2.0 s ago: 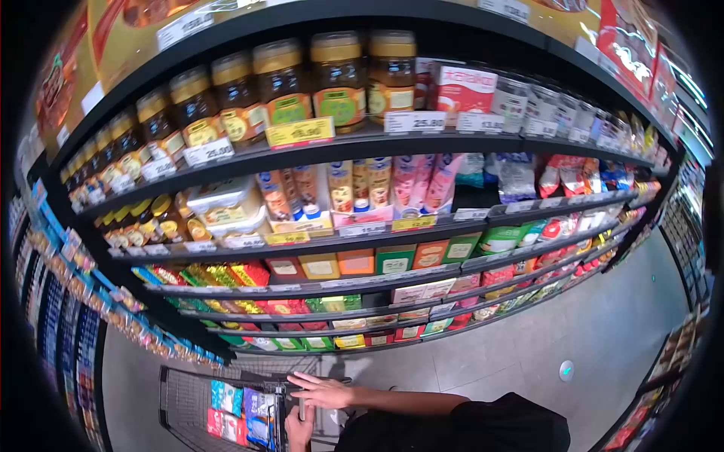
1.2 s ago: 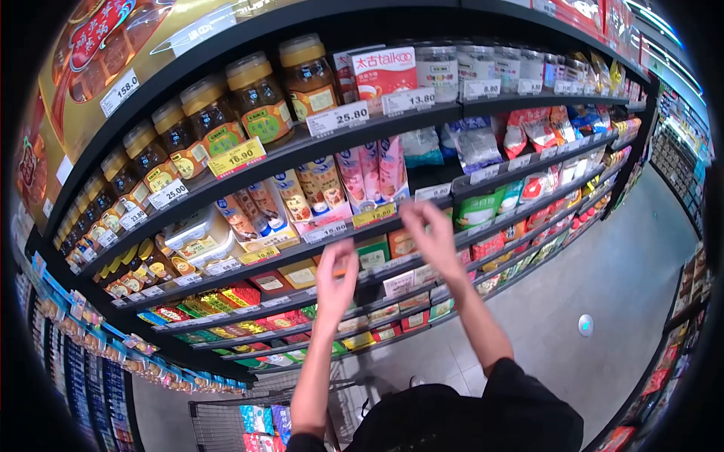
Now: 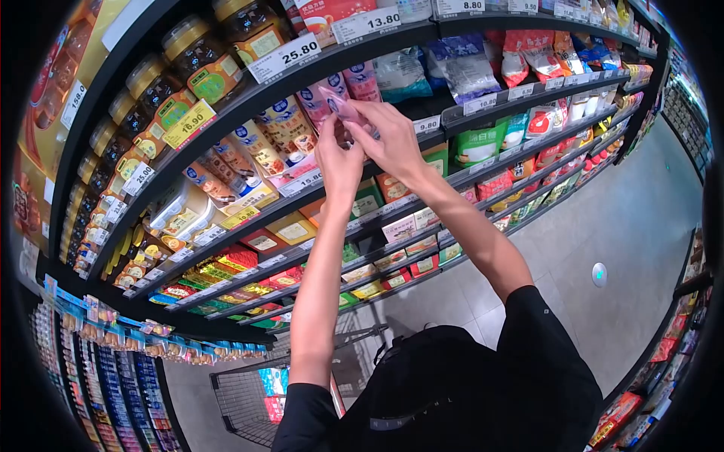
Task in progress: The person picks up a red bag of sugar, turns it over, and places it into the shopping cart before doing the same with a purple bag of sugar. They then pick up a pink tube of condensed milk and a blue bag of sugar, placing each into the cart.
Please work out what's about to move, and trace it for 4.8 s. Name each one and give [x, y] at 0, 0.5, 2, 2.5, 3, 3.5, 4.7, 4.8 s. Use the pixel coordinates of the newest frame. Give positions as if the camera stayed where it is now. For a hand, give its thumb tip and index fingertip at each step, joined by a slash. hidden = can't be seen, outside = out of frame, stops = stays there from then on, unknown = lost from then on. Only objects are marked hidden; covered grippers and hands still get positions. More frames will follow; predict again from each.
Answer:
pink tube of condensed milk: [344, 111] [313, 193] [317, 271] [254, 244] [269, 232] [280, 237] [248, 410] [261, 416]
left hand: [358, 132]/[343, 113] [335, 194]/[312, 177] [354, 313]/[352, 285] [234, 241]/[244, 224] [248, 212]/[273, 188] [261, 208]/[287, 187] [260, 400]/[262, 399] [267, 406]/[268, 407]
right hand: [353, 126]/[354, 103] [381, 168]/[391, 143] [288, 204]/[297, 225] [327, 261]/[311, 255] [324, 281]/[312, 256] [332, 284]/[321, 256] [279, 401]/[272, 389] [287, 399]/[277, 390]

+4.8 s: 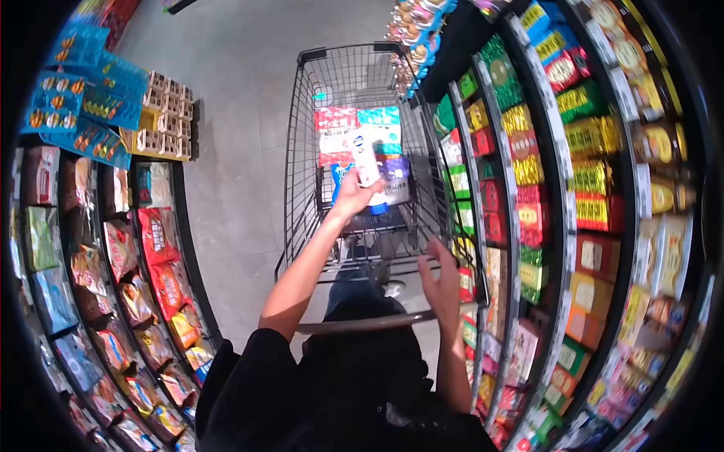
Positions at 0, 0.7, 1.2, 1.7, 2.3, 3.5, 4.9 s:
pink tube of condensed milk: [366, 167] [320, 162] [326, 175] hidden hidden [350, 155] [350, 155]
black wire shopping cart: [364, 186] [356, 165] [368, 157] [436, 200] [452, 229] [383, 149] [359, 127]
left hand: [385, 181]/[378, 174] [330, 185]/[319, 177] [334, 188]/[336, 185] [389, 178]/[390, 167] [489, 310]/[496, 294] [433, 282]/[445, 257] [424, 249]/[427, 228]
right hand: [422, 260]/[434, 240] [366, 227]/[367, 219] [371, 234]/[373, 232] [437, 274]/[434, 264] [477, 314]/[482, 301] [475, 264]/[474, 255] [459, 228]/[458, 217]

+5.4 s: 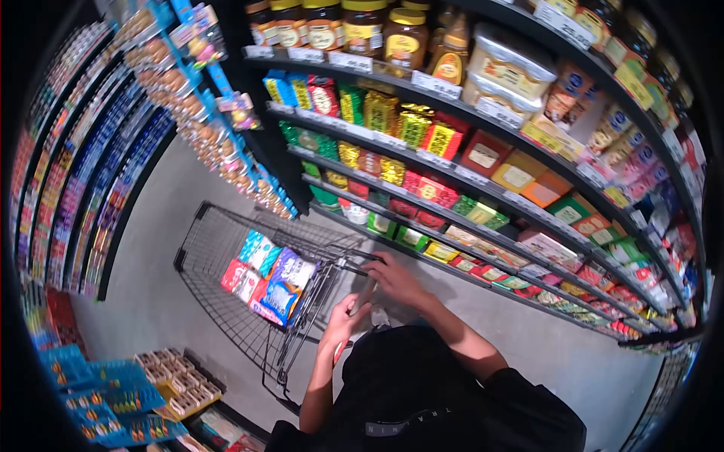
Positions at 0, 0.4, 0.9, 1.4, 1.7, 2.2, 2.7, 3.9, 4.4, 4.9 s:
black wire shopping cart: [266, 285] [266, 282] [276, 276] [244, 280] [234, 281] [225, 279] [225, 277] [290, 271] [256, 289] [314, 347]
left hand: [371, 307]/[369, 298] [368, 307]/[366, 306] [362, 309]/[361, 312] [336, 301]/[333, 296] [325, 304]/[320, 299] [305, 304]/[300, 304] [314, 304]/[308, 301] [314, 307]/[319, 309] [334, 305]/[335, 311] [380, 339]/[371, 336]
right hand: [373, 273]/[367, 267] [371, 276]/[364, 270] [363, 280]/[361, 272] [338, 287]/[333, 279] [323, 291]/[319, 279] [331, 269]/[330, 256] [314, 284]/[309, 269] [323, 296]/[321, 270] [355, 318]/[334, 297] [405, 343]/[386, 331]

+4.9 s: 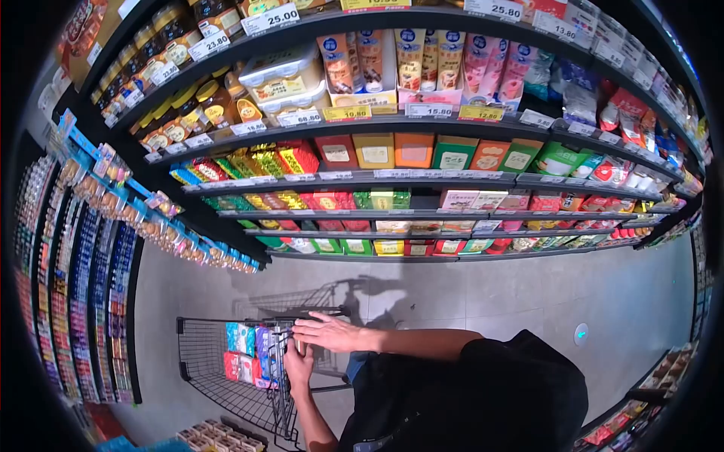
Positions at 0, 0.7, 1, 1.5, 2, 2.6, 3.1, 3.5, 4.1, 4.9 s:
black wire shopping cart: [247, 362] [279, 378] [288, 382] [314, 391] [331, 393] [325, 391] [304, 383] [302, 372] [309, 391] [327, 395]
left hand: [308, 346]/[300, 344] [362, 362]/[355, 357] [376, 356]/[367, 352] [406, 377]/[395, 364] [416, 374]/[406, 362] [413, 375]/[402, 362] [399, 381]/[390, 366] [394, 375]/[384, 367] [404, 371]/[400, 374] [426, 371]/[417, 368]
right hand: [325, 343]/[297, 336] [365, 356]/[352, 349] [380, 353]/[367, 345] [413, 346]/[400, 343] [425, 348]/[413, 345] [415, 361]/[406, 354] [394, 364]/[392, 357] [389, 363]/[389, 356] [393, 361]/[391, 354] [417, 362]/[417, 356]

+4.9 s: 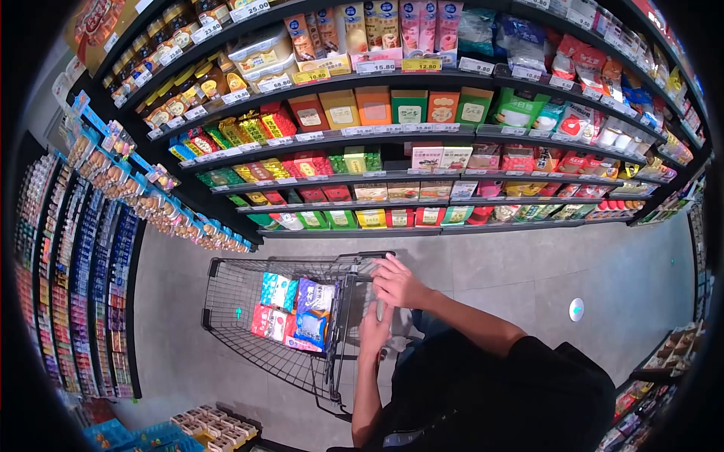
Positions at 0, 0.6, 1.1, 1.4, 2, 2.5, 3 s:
black wire shopping cart: [288, 319] [296, 298] [312, 275] [316, 268] [323, 283] [361, 273] [391, 250]
left hand: [391, 307]/[384, 307] [382, 299]/[381, 293] [378, 271]/[373, 265] [377, 259]/[374, 260] [391, 286]/[386, 303] [424, 272]/[415, 290] [440, 227]/[430, 225]
right hand: [379, 293]/[380, 287] [432, 145]/[431, 134] [482, 95]/[489, 88] [480, 102]/[487, 105] [468, 200]/[471, 178] [484, 130]/[489, 107] [477, 98]/[476, 92]

